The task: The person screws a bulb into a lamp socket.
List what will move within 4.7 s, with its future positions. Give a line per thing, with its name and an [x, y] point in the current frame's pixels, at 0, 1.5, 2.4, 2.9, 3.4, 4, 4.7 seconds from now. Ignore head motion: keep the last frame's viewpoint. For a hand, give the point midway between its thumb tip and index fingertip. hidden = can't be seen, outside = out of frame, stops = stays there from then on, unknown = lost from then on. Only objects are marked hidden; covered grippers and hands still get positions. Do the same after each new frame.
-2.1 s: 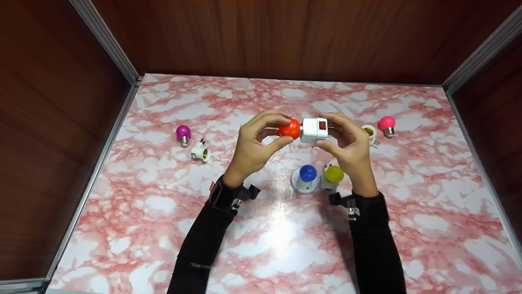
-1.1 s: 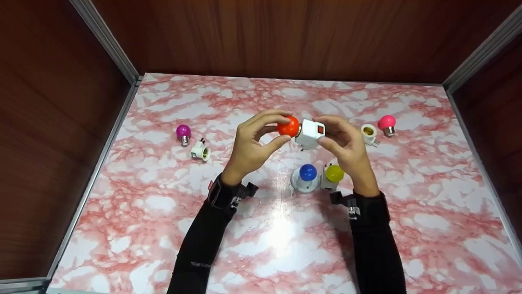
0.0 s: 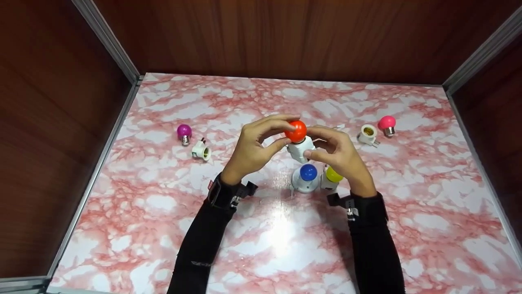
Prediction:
red bulb: [296, 131] [291, 133] [262, 164] [268, 170] stops
white square socket with red switch: [300, 149] [290, 152] [262, 178] [264, 182] stops
left hand: [299, 133] [268, 119] [244, 119] [234, 118] [230, 121] [222, 131] [210, 142]
right hand: [307, 139] [297, 141] [270, 168] [274, 173] [284, 158] [361, 117] [397, 112]

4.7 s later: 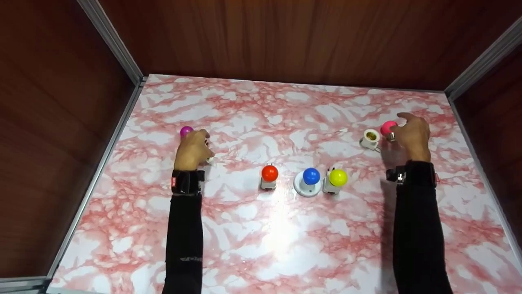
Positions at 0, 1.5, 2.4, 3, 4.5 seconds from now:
pink bulb: [389, 128] [389, 113] [381, 118] [362, 121] [309, 137]
white plug-in lamp socket: [210, 157] [248, 129] [255, 126] [268, 125] [288, 135]
left hand: [214, 144] [254, 121] [255, 117] [266, 119] [287, 129]
right hand: [399, 117] [398, 110] [384, 113] [366, 121] [311, 136]

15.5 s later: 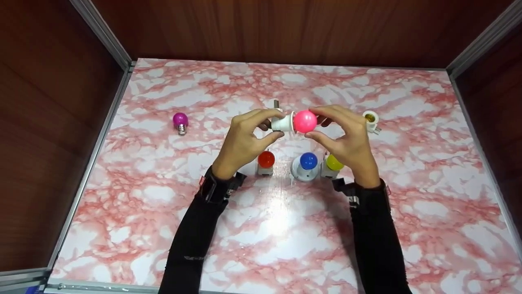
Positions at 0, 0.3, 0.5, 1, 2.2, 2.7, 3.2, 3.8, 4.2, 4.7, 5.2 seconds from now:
red bulb: [266, 159] [266, 159] [266, 159] [266, 159] [266, 159] [266, 159] [273, 160] [282, 160] stops
white square socket with red switch: [265, 171] [265, 171] [265, 171] [265, 171] [265, 171] [265, 171] [273, 171] [281, 172] stops
pink bulb: [305, 122] [301, 121] [299, 123] [290, 124] [253, 140] [250, 150] [255, 159] [263, 160] stops
white plug-in lamp socket: [282, 123] [280, 123] [278, 124] [273, 123] [244, 142] [244, 157] [253, 168] [260, 169] [262, 172] stops
left hand: [288, 122] [285, 121] [287, 121] [283, 120] [254, 146] [250, 156] [258, 163] [266, 164] [265, 164] [249, 142] [213, 116]
right hand: [312, 120] [313, 120] [311, 121] [326, 114] [388, 101] [387, 104] [388, 106] [384, 107] [384, 108] [383, 109] [377, 114]

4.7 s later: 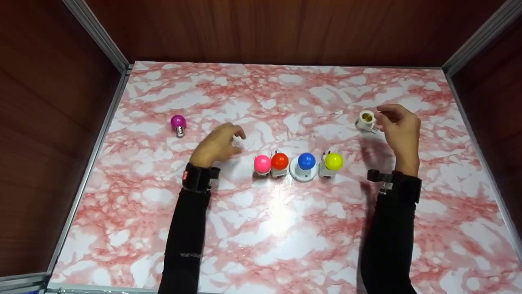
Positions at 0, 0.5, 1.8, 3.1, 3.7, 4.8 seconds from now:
purple bulb: [178, 123] hidden [189, 124] [235, 112] [261, 120] [273, 125]
white plug-in lamp socket: [366, 121] [366, 120] [370, 122] [365, 99] [328, 109] [298, 124]
left hand: [247, 143] [211, 117] [196, 118] [244, 106] [270, 118] [283, 124]
right hand: [380, 108] [373, 113] [373, 118] [367, 97] [336, 108] [305, 122]

